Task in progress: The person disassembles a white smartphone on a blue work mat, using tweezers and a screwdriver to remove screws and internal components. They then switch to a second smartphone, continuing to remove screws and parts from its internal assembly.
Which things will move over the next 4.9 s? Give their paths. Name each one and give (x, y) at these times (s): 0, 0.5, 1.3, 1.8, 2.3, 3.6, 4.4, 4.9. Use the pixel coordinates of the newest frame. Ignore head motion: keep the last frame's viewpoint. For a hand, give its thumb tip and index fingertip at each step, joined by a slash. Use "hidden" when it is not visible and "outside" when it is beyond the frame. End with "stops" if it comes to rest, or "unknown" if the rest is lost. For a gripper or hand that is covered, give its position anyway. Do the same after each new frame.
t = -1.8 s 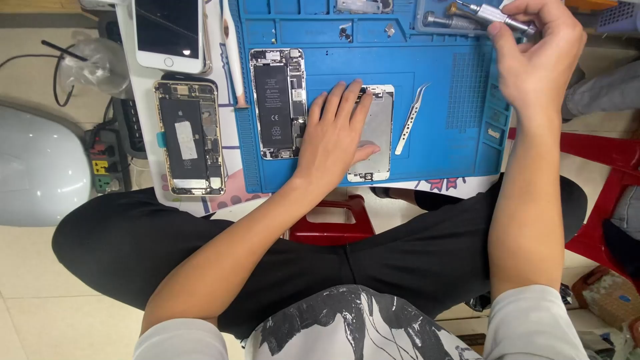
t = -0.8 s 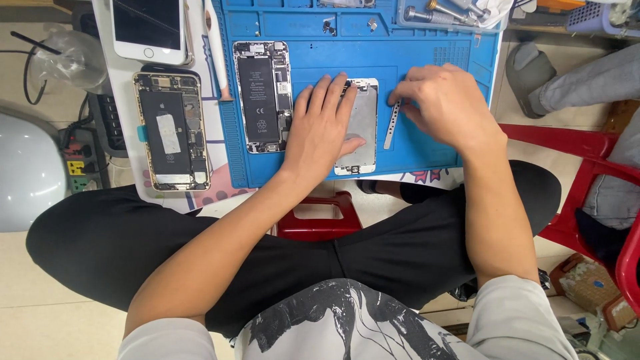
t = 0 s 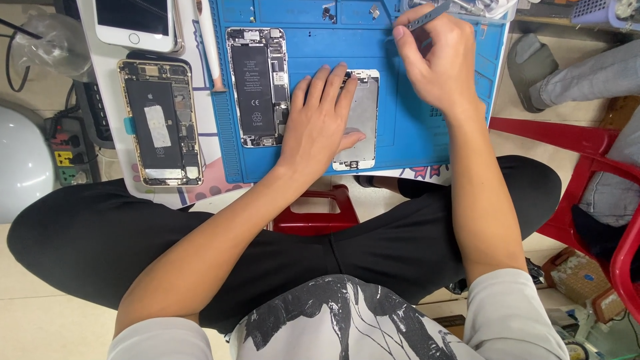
curved metal tweezers: (418, 22) (384, 36) (376, 40) (373, 42) (371, 44) (378, 39) (529, 57) (520, 50)
right hand: (401, 28)/(396, 32) (365, 42)/(367, 56) (362, 43)/(364, 55) (362, 43)/(363, 55) (360, 41)/(364, 56) (369, 33)/(371, 46) (528, 45)/(515, 49) (519, 36)/(506, 45)

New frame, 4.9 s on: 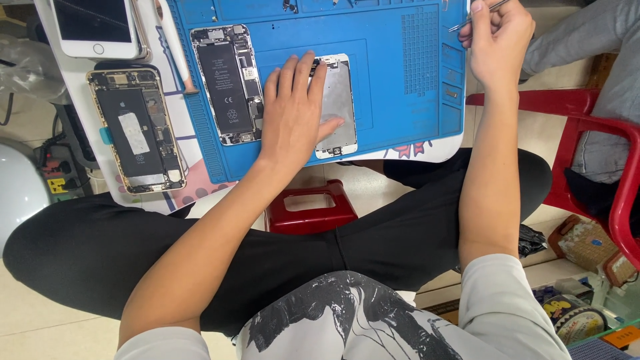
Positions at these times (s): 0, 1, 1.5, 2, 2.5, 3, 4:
curved metal tweezers: (482, 15) (388, 59) stops
silver precision screwdriver: hidden hidden hidden hidden (404, 15) (373, 27) (354, 39)
right hand: (480, 2)/(470, 13) (403, 62)/(389, 48) unknown

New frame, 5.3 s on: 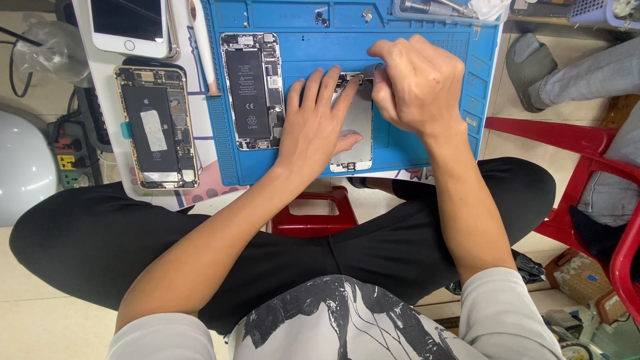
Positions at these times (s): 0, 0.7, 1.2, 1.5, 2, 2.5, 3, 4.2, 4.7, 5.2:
curved metal tweezers: (414, 79) (414, 79) (414, 79) (414, 79) (414, 79) (414, 79) (414, 79) (442, 69) (401, 67) (401, 63)
silver precision screwdriver: (374, 70) (370, 72) (371, 72) (381, 68) (381, 71) outside outside outside stops
right hand: (384, 62)/(377, 54) (382, 65)/(376, 60) (383, 65)/(377, 60) (377, 58)/(378, 51) (377, 63)/(381, 56) outside outside (444, 64)/(431, 64) (392, 60)/(382, 69) (389, 57)/(379, 68)

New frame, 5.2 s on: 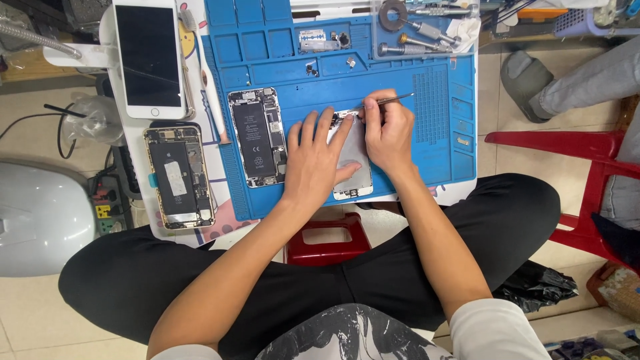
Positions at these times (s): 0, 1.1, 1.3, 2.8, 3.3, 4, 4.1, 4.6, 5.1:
curved metal tweezers: (383, 102) (386, 103) (386, 101) (384, 101) (443, 90) (512, 84) (508, 83) (509, 83) (403, 115)
small metal bracket: (347, 114) (347, 114) (347, 114) (346, 116) (399, 97) (467, 93) (465, 91) (464, 92) hidden
right hand: (372, 98)/(365, 107) (374, 97)/(366, 108) (373, 97)/(365, 108) (371, 100)/(365, 106) (430, 87)/(419, 93) (500, 78)/(486, 87) (497, 77)/(481, 89) (498, 78)/(482, 87) (400, 107)/(394, 100)

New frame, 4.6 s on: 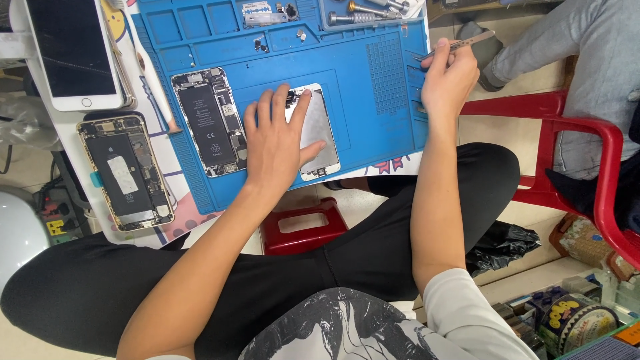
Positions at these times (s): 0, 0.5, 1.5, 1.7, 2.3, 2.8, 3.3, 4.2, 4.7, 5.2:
curved metal tweezers: (458, 45) (359, 84) (446, 57) (445, 57) (447, 56) (448, 49) (443, 50) (350, 82) stops
silver precision screwdriver: (385, 3) (385, 3) (385, 3) (385, 3) (385, 3) (385, 3) (385, 3) (385, 3) (385, 3) (369, 32)
right hand: (447, 40)/(434, 51) (354, 75)/(347, 68) (433, 49)/(431, 53) (433, 49)/(429, 55) (432, 49)/(426, 56) (436, 43)/(431, 51) (434, 46)/(431, 54) (360, 78)/(345, 72) (384, 4)/outside unknown

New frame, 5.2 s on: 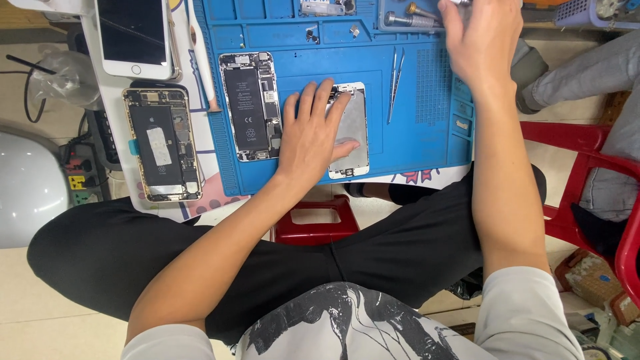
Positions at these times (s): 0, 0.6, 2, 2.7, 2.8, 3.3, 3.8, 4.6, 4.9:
silver precision screwdriver: (427, 39) (402, 75) (373, 78) (361, 86) (363, 83) (356, 92) (360, 90) (360, 89) (370, 87)

